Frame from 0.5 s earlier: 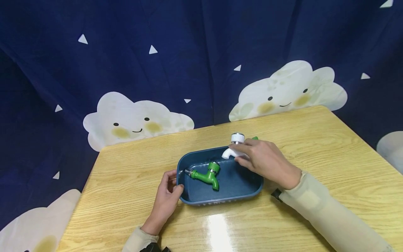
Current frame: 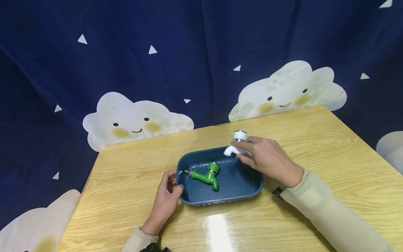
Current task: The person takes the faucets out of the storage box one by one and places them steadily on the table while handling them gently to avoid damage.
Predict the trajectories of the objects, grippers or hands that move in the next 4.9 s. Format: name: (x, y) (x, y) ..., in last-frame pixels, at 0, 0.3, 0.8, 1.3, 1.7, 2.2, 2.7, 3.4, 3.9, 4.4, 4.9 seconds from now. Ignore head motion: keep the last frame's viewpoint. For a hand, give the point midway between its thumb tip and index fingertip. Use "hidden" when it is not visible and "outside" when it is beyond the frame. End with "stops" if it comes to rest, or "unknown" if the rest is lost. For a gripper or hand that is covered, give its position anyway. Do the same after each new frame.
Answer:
white plastic faucet: (239, 148) (241, 146) (246, 141) (249, 139) (251, 137) (253, 135) (255, 133) (257, 132) (260, 132) (262, 131) (264, 131)
right hand: (236, 151) (238, 149) (243, 144) (246, 142) (248, 141) (250, 139) (252, 137) (255, 136) (258, 135) (259, 135) (261, 134)

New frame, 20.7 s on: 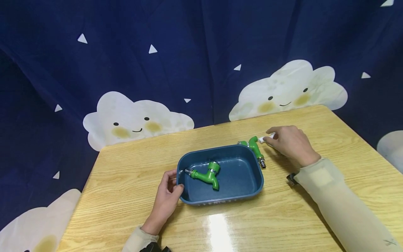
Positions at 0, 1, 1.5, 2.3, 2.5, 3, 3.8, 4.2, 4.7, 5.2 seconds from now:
right hand: (267, 136) (263, 137) (260, 138) (254, 140) (252, 140) (244, 142) (219, 155) (212, 161) (203, 170) (201, 176)

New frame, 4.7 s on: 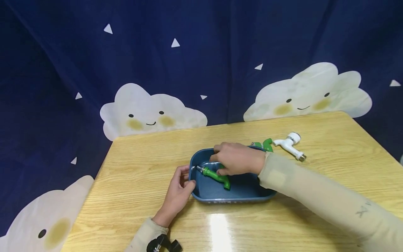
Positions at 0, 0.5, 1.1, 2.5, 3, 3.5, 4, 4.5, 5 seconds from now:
right hand: (216, 168) (214, 174) (215, 175) (220, 175) stops

